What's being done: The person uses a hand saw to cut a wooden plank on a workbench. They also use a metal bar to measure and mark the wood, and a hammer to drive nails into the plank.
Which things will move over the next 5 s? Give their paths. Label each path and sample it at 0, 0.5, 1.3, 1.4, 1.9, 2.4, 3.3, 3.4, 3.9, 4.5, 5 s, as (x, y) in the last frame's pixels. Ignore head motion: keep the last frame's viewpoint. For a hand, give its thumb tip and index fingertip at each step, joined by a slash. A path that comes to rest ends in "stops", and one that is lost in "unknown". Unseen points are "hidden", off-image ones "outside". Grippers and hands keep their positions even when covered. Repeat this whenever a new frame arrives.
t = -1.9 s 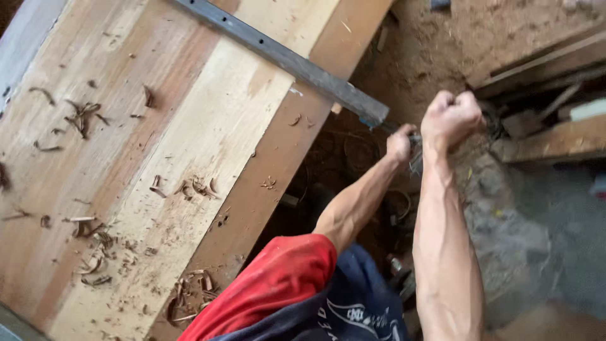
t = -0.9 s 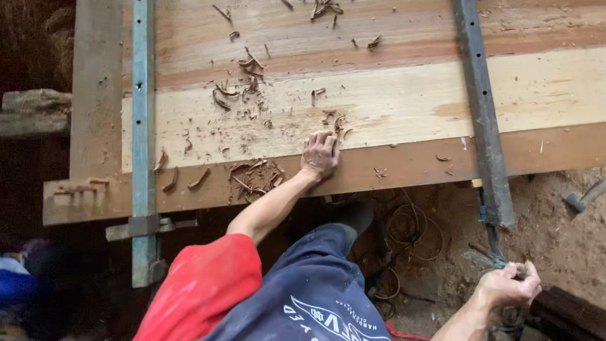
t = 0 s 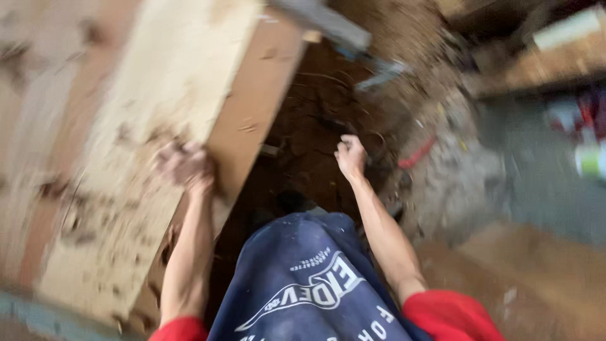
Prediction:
light blue metal bar clamp: (43, 317) (43, 317) (151, 325) (153, 325) (127, 328) (66, 313) (21, 331) (20, 324) outside (29, 293) (49, 301)
left hand: (187, 140)/(173, 138) (178, 261)/(170, 257) outside outside outside outside outside outside outside outside outside
right hand: (340, 144)/(341, 138) (323, 208)/(327, 203) (279, 266)/(278, 259) (271, 283)/(269, 276) outside outside outside outside outside outside outside

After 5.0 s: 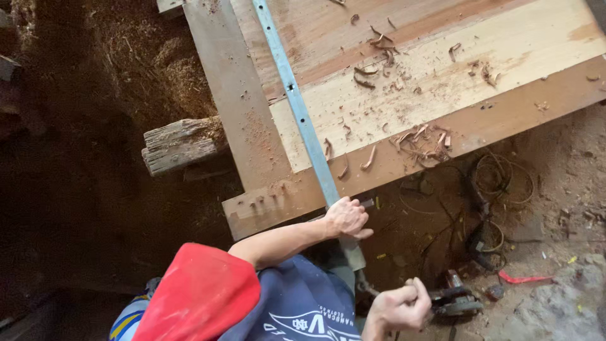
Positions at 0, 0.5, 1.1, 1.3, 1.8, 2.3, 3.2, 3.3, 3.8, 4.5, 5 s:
light blue metal bar clamp: (298, 109) (298, 109) (291, 91) (290, 89) (292, 90) stops
clump of curly wood shavings: (424, 144) (424, 144) (424, 144) (424, 144) (424, 144) (424, 144) (460, 132) (477, 123) (489, 127) (538, 154) hidden
left hand: (368, 234)/(354, 224) (365, 231)/(352, 228) (367, 230)/(353, 225) (368, 228)/(361, 219) (375, 208)/(369, 167) (382, 197)/(373, 157) (472, 148)/(455, 116) (482, 136)/(473, 112) (489, 123)/(478, 125) (553, 138)/(542, 145) (496, 130)/(473, 107)
right hand: (414, 289)/(414, 281) (412, 281)/(412, 274) (400, 283)/(405, 277) (379, 287)/(391, 285) (364, 294)/(371, 288) (454, 311)/(456, 305) (496, 286)/(497, 281) (497, 271)/(497, 267) (506, 184)/(503, 181) (572, 146)/(560, 146) (563, 156)/(562, 151)

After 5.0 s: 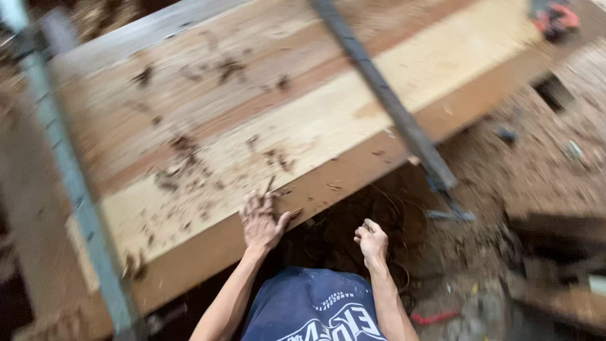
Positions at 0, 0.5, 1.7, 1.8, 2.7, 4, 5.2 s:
light blue metal bar clamp: (71, 180) (71, 180) (87, 206) (89, 206) (97, 206) (106, 213) (109, 259)
left hand: (287, 214)/(266, 192) (253, 267)/(251, 262) outside outside outside outside outside
right hand: (361, 225)/(366, 217) (340, 233)/(338, 226) outside outside outside outside outside

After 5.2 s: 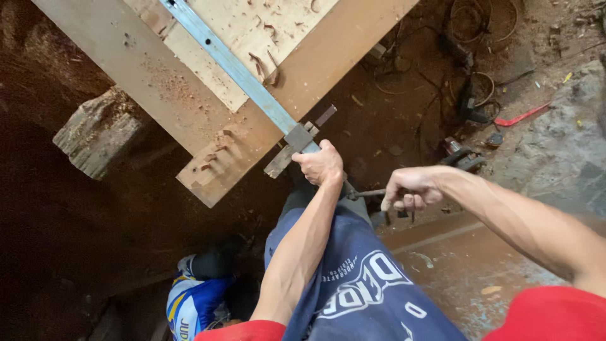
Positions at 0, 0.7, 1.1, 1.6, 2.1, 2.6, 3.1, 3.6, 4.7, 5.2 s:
light blue metal bar clamp: (237, 71) (251, 84) (248, 88) (259, 89) (261, 88) (265, 93) (260, 97) (256, 89) (253, 92) (255, 94)
small wooden spacer block: (282, 159) (282, 159) (282, 159) (285, 155) (287, 153) (286, 156) (287, 151) (287, 152) (291, 169) hidden
left hand: (323, 143)/(299, 156) (325, 145)/(302, 151) (323, 147)/(301, 154) (299, 150)/(298, 158) (276, 152)/(278, 150) (277, 156)/(278, 155) (281, 157)/(284, 157) (279, 156)/(283, 153) (293, 166)/(292, 164) (308, 164)/(314, 149)
right hand: (395, 198)/(390, 208) (305, 230)/(308, 232) (319, 212)/(315, 206) (411, 184)/(406, 178) (324, 202)/(329, 184) (362, 177)/(370, 164) (338, 228)/(332, 225) (310, 206)/(306, 202) (349, 176)/(349, 184) (348, 178)/(344, 186)

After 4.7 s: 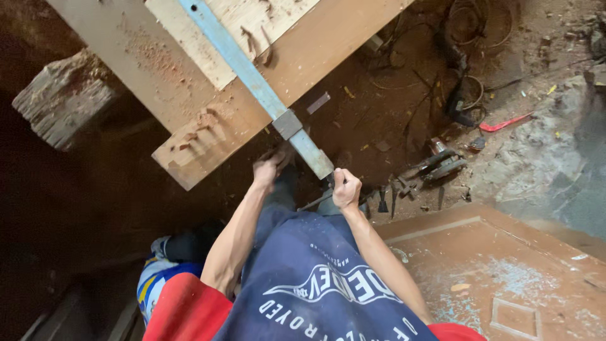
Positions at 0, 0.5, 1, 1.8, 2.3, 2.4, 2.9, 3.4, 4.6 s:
light blue metal bar clamp: (244, 71) (247, 76) (255, 40) outside outside outside outside outside outside
left hand: (282, 153)/(280, 151) (297, 152)/(304, 138) (304, 151)/(310, 132) (298, 64)/(294, 56) outside outside outside outside outside
right hand: (338, 168)/(338, 176) (337, 169)/(332, 178) (355, 159)/(349, 160) (456, 64)/(456, 76) (460, 66)/(454, 76) (469, 65)/(463, 75) (508, 105)/(504, 100) (567, 51)/(585, 33) (447, 74)/(456, 55)

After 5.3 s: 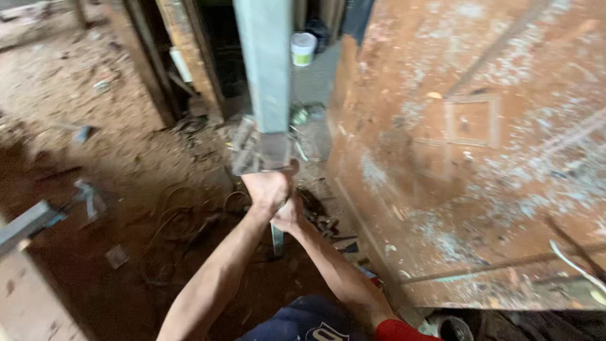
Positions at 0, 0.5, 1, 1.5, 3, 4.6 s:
light blue metal bar clamp: (271, 128) (360, 113) (349, 127) (331, 159) (240, 293) hidden
left hand: (287, 165)/(266, 147) (346, 152)/(334, 142) (268, 212)/(263, 207) (227, 272)/(223, 269) outside outside
right hand: (266, 208)/(272, 192) (321, 156)/(328, 152) (321, 163)/(327, 162) (310, 187)/(318, 182) outside outside

